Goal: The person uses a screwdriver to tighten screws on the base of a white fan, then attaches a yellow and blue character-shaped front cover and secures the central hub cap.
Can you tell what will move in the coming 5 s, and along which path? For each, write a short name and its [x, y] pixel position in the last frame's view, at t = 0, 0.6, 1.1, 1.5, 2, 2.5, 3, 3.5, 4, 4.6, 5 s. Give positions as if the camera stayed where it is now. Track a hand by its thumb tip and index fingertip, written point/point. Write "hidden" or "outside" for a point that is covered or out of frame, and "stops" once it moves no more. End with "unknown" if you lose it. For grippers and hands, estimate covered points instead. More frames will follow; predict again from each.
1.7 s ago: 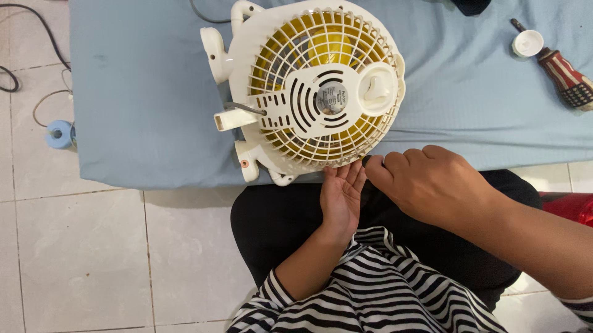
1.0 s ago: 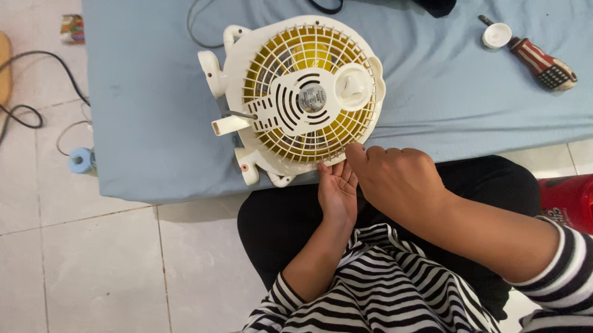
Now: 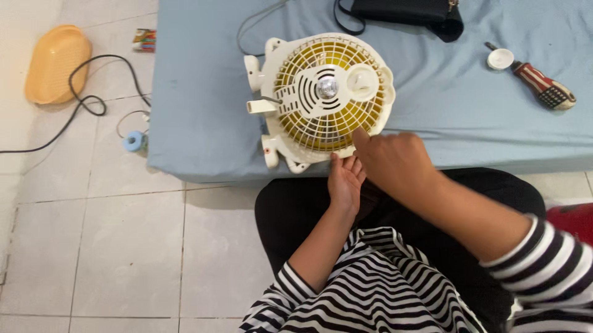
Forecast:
yellow, blue and white character fan: [322, 100] [319, 103] [319, 103] [313, 98] [351, 105] [355, 98] [340, 75] [337, 76] [339, 76] [341, 78] [341, 81]
black and yellow screwdriver: hidden [420, 149] [431, 151] [477, 150] [463, 161] [455, 143] [473, 28] [355, 122] [342, 122] [335, 120] [341, 126]
left hand: [330, 154]/[352, 145] [343, 189]/[339, 167] [360, 166]/[359, 164] [241, 82]/[235, 77] [383, 197]/[345, 154] [426, 199]/[402, 147] [322, 134]/[333, 137] [338, 150]/[350, 145] [344, 152]/[356, 146] stops
right hand: [365, 150]/[368, 142] [436, 154]/[435, 134] [447, 155]/[443, 145] [502, 147]/[477, 152] [494, 149]/[464, 153] [482, 136]/[450, 135] [514, 17]/[490, 20] [359, 139]/[376, 114] [347, 140]/[357, 117] [350, 142]/[348, 121] [349, 149]/[355, 125]

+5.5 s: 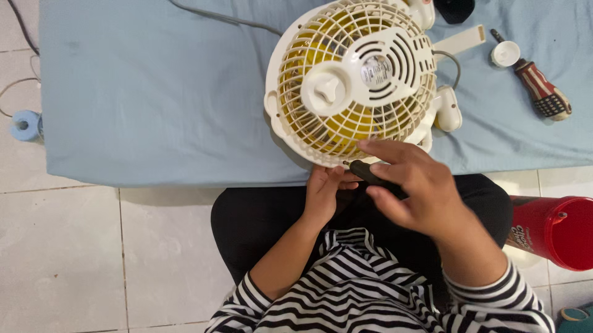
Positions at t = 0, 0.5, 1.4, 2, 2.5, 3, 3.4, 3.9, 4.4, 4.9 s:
yellow, blue and white character fan: [354, 81] [355, 89] [354, 84] [366, 74] [363, 93] [357, 107] [349, 102] [376, 141] [421, 37] [442, 57]
black and yellow screwdriver: [369, 173] [358, 174] [364, 180] [378, 176] [446, 194] outside outside stops
left hand: [338, 165]/[343, 151] [340, 171]/[343, 160] [338, 169]/[338, 154] [346, 162]/[345, 146] [339, 164]/[340, 153] [299, 164]/[303, 147] [305, 152]/[293, 145] [364, 220]/[315, 209] [377, 145]/[363, 114] [376, 215]/[371, 192]
right hand: [367, 188]/[380, 167] [362, 189]/[362, 178] [349, 183]/[368, 172] [362, 174]/[385, 162] [423, 190]/[458, 173] outside [529, 156]/[578, 147] [375, 193]/[394, 182] [438, 120]/[438, 105] [443, 144]/[427, 116]

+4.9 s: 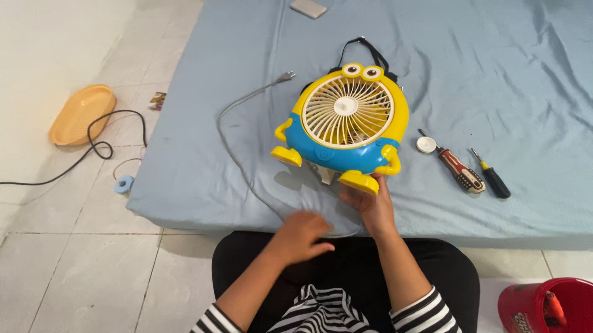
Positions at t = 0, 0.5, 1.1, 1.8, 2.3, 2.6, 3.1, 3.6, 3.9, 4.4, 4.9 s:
yellow, blue and white character fan: [345, 122] [363, 112] [343, 199] [344, 198] [337, 202] [346, 201] [344, 192] stops
round white hub cap: [426, 144] [426, 144] [426, 144] [431, 170] [436, 194] [388, 215] [358, 205] [352, 206] [353, 208] stops
left hand: [330, 248]/[328, 228] [275, 227]/[273, 227] [301, 227]/[279, 195] [310, 231]/[276, 200] [308, 229]/[323, 207] [322, 227]/[331, 202] [368, 216]/[365, 193] [358, 220]/[355, 192] [356, 222]/[354, 193] [353, 227]/[353, 197] [356, 222]/[359, 197]
right hand: [370, 182]/[364, 168] [419, 156]/[403, 141] [391, 270]/[378, 242] [415, 147]/[414, 141] [440, 209]/[439, 184] [387, 226]/[398, 208] [370, 216]/[377, 200] [359, 213]/[374, 220] [356, 218]/[360, 215] [347, 222]/[357, 217] [345, 226]/[356, 219]

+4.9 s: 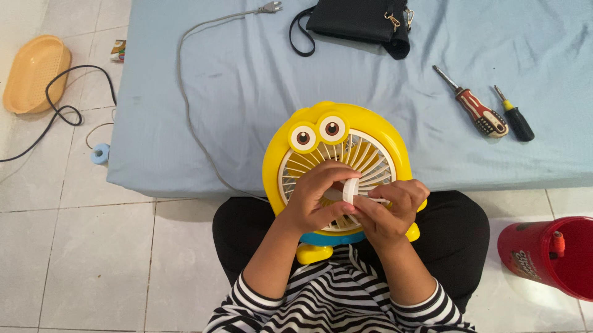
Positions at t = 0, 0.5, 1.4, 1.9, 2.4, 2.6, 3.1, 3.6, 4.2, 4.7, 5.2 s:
yellow, blue and white character fan: [337, 176] [337, 176] [335, 168] [337, 165] stops
round white hub cap: [350, 191] [353, 192] [398, 180] [424, 167] [345, 175] [340, 173] stops
left hand: [355, 208]/[356, 176] [358, 207]/[355, 179] [332, 195]/[324, 160] [331, 190]/[316, 152] [337, 194]/[315, 159] [337, 193]/[314, 158] [334, 193]/[316, 157] [341, 192]/[350, 177] [337, 196]/[348, 185] stops
right hand: [343, 208]/[356, 199] [342, 201]/[364, 200] [394, 172]/[404, 171] [420, 177]/[426, 150] [346, 190]/[351, 172] [339, 190]/[341, 174] [340, 186]/[353, 164] [346, 191]/[353, 169] [343, 187]/[360, 166] [346, 190]/[361, 175] [348, 192]/[357, 172]

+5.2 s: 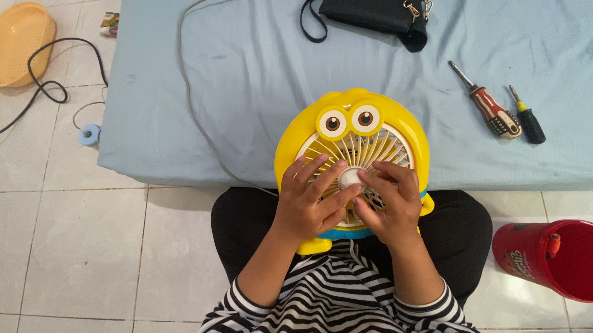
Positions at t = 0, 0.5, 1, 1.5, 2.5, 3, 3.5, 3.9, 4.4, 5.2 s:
left hand: [347, 198]/[360, 187] [348, 203]/[357, 191] [347, 203]/[356, 190] [348, 203]/[355, 191] [348, 201]/[358, 189] [347, 201]/[359, 189] [346, 201]/[357, 188] [341, 197]/[343, 179] [335, 195]/[336, 176] [333, 193]/[337, 176]
right hand: [356, 196]/[368, 176] [355, 193]/[370, 178] [355, 197]/[359, 174] [352, 195]/[362, 174] [354, 195]/[360, 175] [353, 193]/[362, 172] [354, 198]/[358, 173] [349, 198]/[357, 175] [342, 198]/[361, 176] [341, 198]/[361, 176]

